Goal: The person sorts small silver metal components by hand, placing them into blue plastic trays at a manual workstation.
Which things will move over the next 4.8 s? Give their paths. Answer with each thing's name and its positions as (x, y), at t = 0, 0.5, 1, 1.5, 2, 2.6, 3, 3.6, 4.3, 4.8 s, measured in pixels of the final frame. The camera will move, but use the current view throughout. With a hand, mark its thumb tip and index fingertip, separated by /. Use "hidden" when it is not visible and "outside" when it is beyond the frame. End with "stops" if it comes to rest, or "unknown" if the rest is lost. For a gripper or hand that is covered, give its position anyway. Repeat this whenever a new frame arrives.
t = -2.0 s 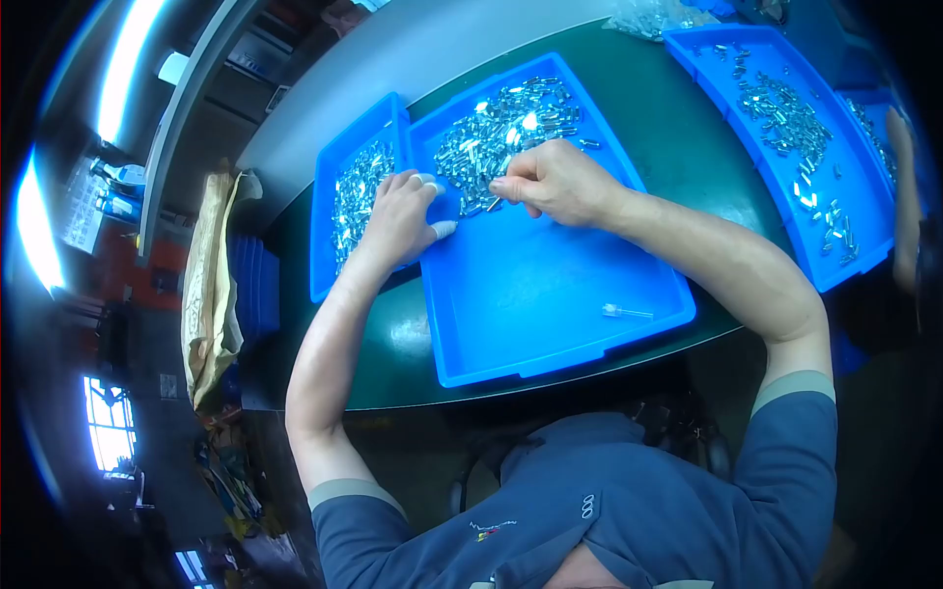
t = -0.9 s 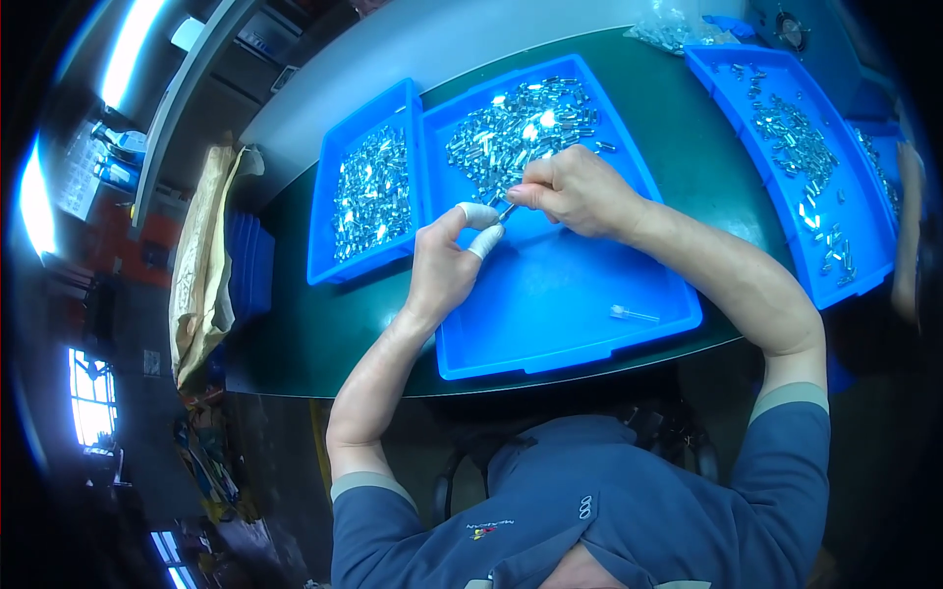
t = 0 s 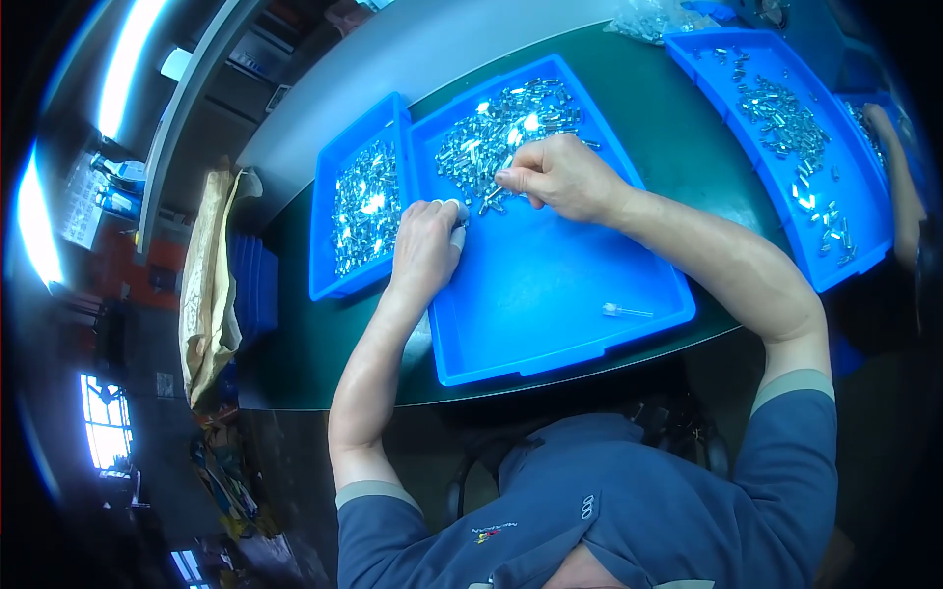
thin metal pin tool: (494, 190) (498, 203) (501, 209) (493, 193) (491, 194) (501, 206) (498, 208) (499, 188) (518, 160) (531, 190)
small silver metal component: hidden (484, 213) (492, 216) (454, 203) hidden hidden hidden hidden hidden hidden
small silver metal component: hidden hidden hidden hidden (463, 210) (490, 215) (490, 217) (436, 205) hidden hidden
left hand: (470, 233)/(459, 223) (477, 229)/(469, 219) (487, 229)/(478, 219) (448, 219)/(440, 210) (458, 218)/(461, 196) (483, 229)/(478, 215) (483, 226)/(480, 212) (429, 221)/(423, 210) (501, 219)/(489, 206) (497, 220)/(488, 212)
right hand: (498, 176)/(524, 195) (502, 188)/(527, 201) (500, 198)/(521, 201) (497, 176)/(523, 193) (496, 180)/(522, 194) (503, 195)/(526, 205) (500, 195)/(522, 201) (502, 171)/(526, 191) (521, 150)/(544, 166) (538, 181)/(546, 185)

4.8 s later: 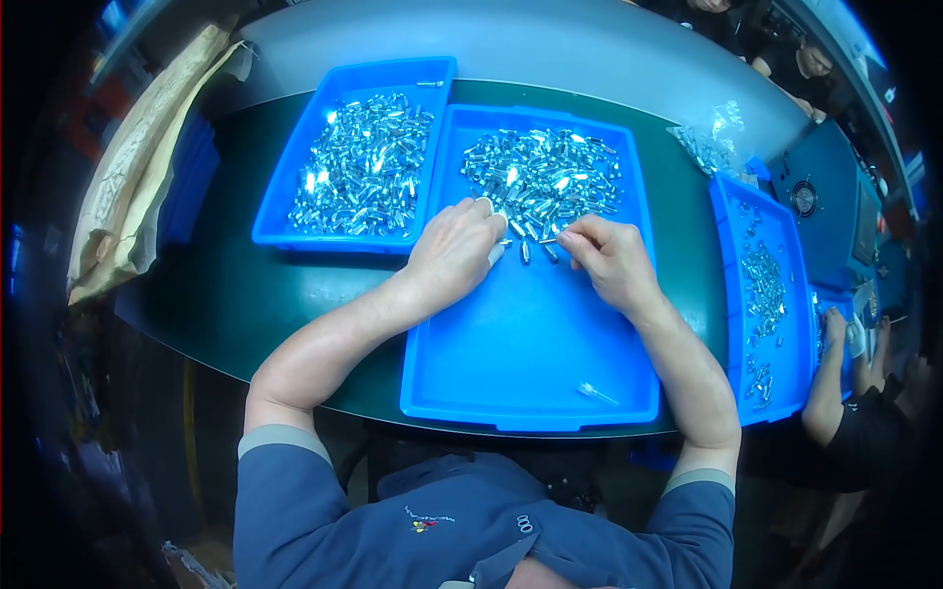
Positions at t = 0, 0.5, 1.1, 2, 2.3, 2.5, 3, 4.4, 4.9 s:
small silver metal component: (505, 243) (526, 249) (523, 254) (523, 245) (528, 242) (527, 241) (523, 240) hidden hidden
small silver metal component: hidden hidden hidden hidden hidden hidden hidden (479, 225) (514, 243)
left hand: (497, 249)/(492, 237) (521, 262)/(520, 245) (508, 266)/(512, 248) (512, 255)/(512, 240) (516, 253)/(517, 237) unknown
right hand: (562, 238)/(564, 243) (564, 245)/(563, 250) (558, 242)/(559, 261) (561, 237)/(562, 249) (563, 234)/(563, 247) (563, 233)/(563, 246) (558, 237)/(561, 254) (549, 236)/(551, 249) (547, 239)/(552, 255)

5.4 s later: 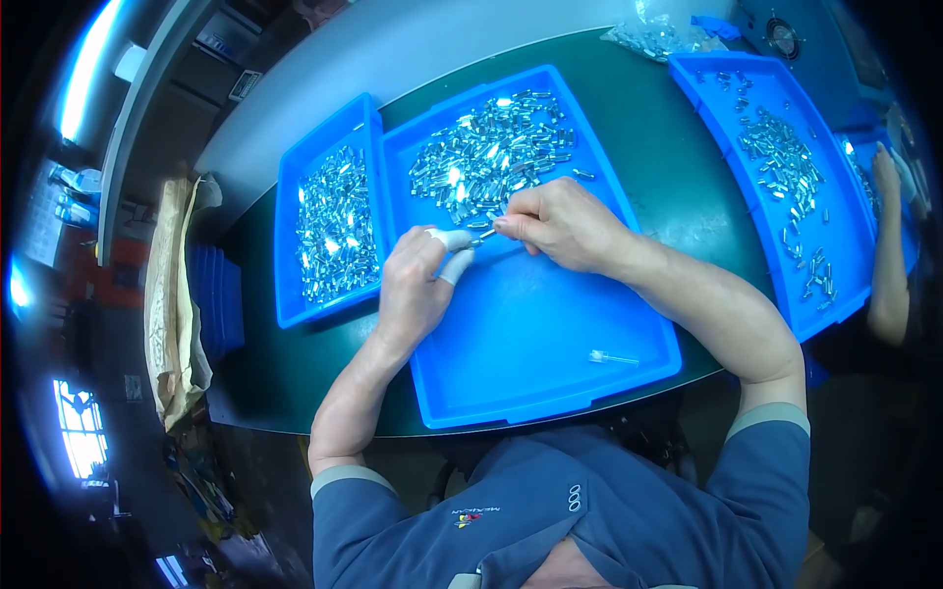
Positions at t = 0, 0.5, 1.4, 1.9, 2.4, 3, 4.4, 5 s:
thin metal pin tool: (489, 233) (510, 196) (492, 236) (487, 200) (488, 206) (486, 243) (485, 223) (487, 237)
small silver metal component: hidden (518, 230) (482, 241) hidden hidden hidden hidden hidden
left hand: (470, 256)/(467, 241) (494, 260)/(505, 220) (478, 251)/(471, 239) (356, 226)/(348, 211) (476, 263)/(470, 237) (466, 260)/(460, 245) (451, 226)/(435, 220) (467, 250)/(464, 238)
right hand: (499, 225)/(522, 237) (510, 182)/(524, 203) (498, 230)/(516, 232) (497, 191)/(516, 211) (499, 197)/(517, 215) (494, 238)/(514, 240) (494, 212)/(512, 223) (496, 228)/(510, 230)

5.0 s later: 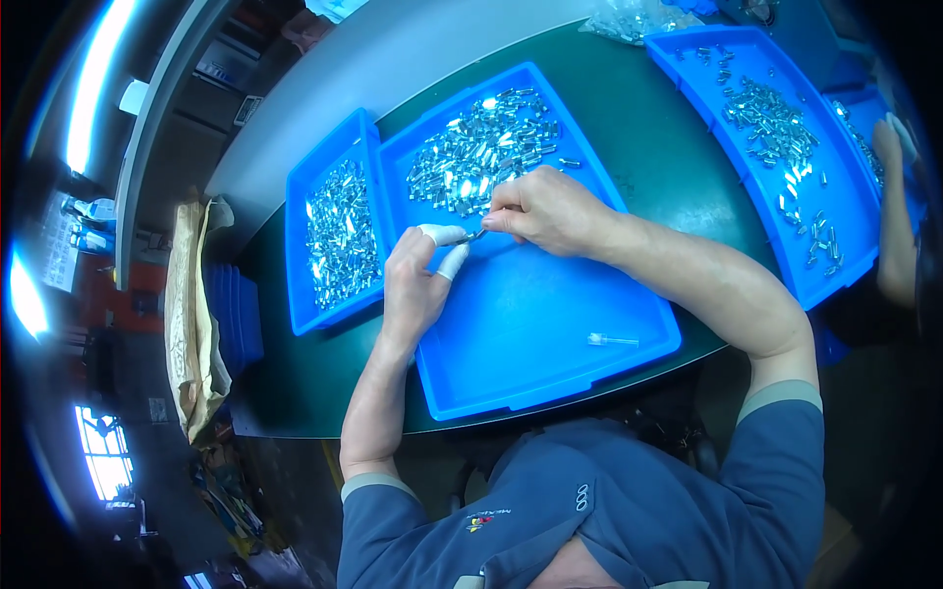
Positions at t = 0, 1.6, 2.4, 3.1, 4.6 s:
thin metal pin tool: (480, 233) (478, 213) (481, 220) (474, 219) (482, 221)
right hand: (487, 223)/(503, 224) (482, 203)/(501, 212) (487, 212)/(506, 218) (485, 206)/(510, 222) (489, 213)/(505, 215)

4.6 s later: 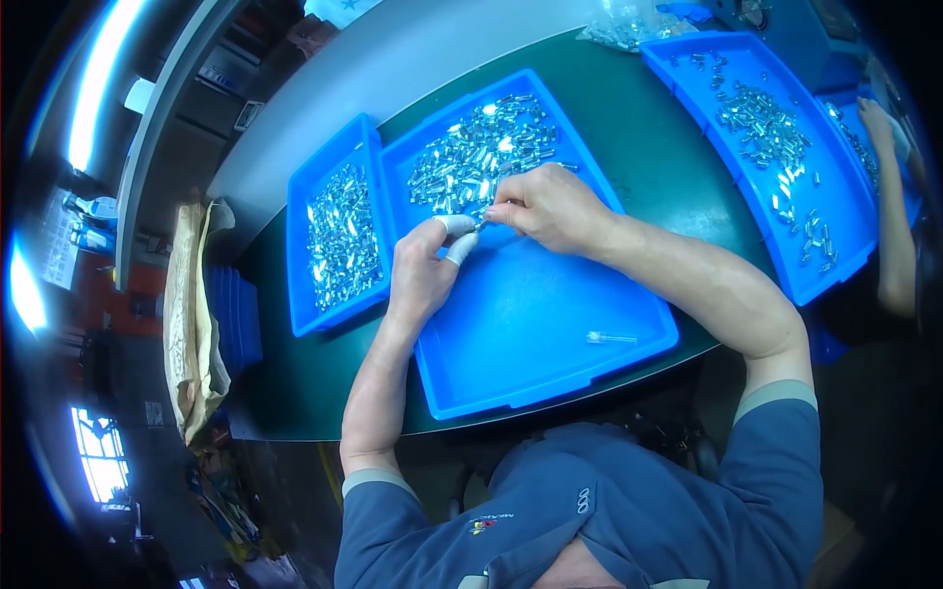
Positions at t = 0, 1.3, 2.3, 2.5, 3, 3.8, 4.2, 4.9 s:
thin metal pin tool: (483, 222) (485, 184) (487, 223) (485, 223) (475, 214) (483, 158) (486, 208) (489, 210)
small silver metal component: hidden hidden (476, 232) (475, 231) (457, 232) hidden hidden hidden
left hand: (474, 239)/(470, 224) (479, 252)/(476, 218) (471, 244)/(464, 233) (472, 243)/(463, 232) (447, 243)/(441, 232) (483, 235)/(485, 217) (471, 226)/(465, 216) (475, 227)/(469, 217)
right hand: (490, 215)/(506, 217) (484, 172)/(509, 190) (495, 214)/(510, 221) (494, 214)/(510, 222) (485, 200)/(505, 219) (496, 153)/(504, 180) (494, 198)/(515, 211) (497, 199)/(518, 211)

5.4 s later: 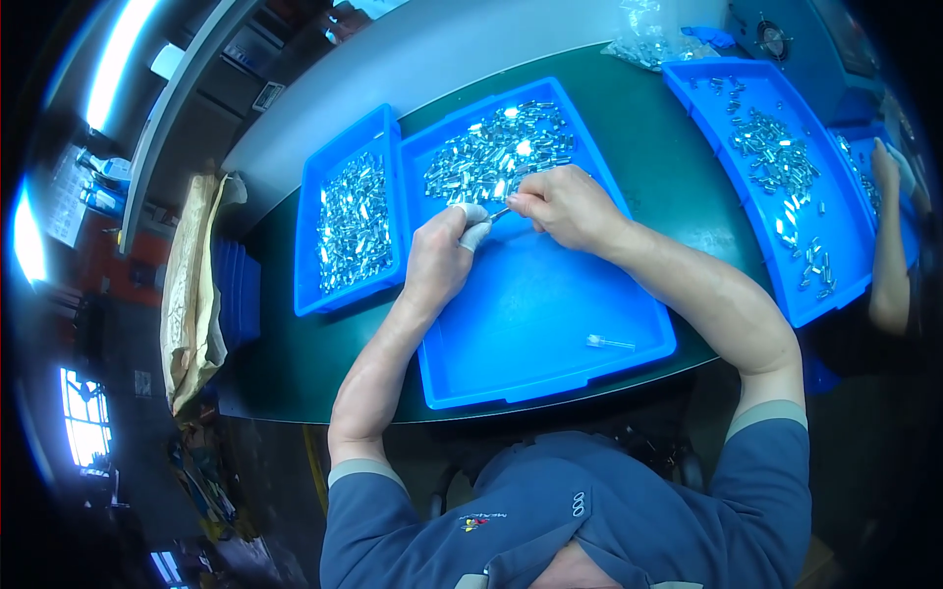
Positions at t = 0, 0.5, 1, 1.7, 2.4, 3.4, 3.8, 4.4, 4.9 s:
thin metal pin tool: (502, 212) (502, 185) (506, 202) (500, 203) (535, 134) (512, 201) (446, 178) stops
small silver metal component: hidden hidden hidden hidden hidden (474, 224) (426, 186) (437, 191) (438, 193)
left hand: (483, 226)/(479, 217) (439, 213)/(426, 207) (487, 226)/(480, 215) (476, 228)/(471, 220) (419, 180)/(425, 166) (477, 235)/(464, 223) (421, 193)/(418, 185) (433, 198)/(430, 185) (434, 201)/(433, 192)
right hand: (510, 199)/(527, 212) (510, 175)/(523, 199) (515, 192)/(530, 209) (510, 184)/(526, 207) (547, 125)/(550, 153) (520, 191)/(529, 198) (456, 166)/(465, 175) (464, 168)/(468, 176) (453, 171)/(467, 185)

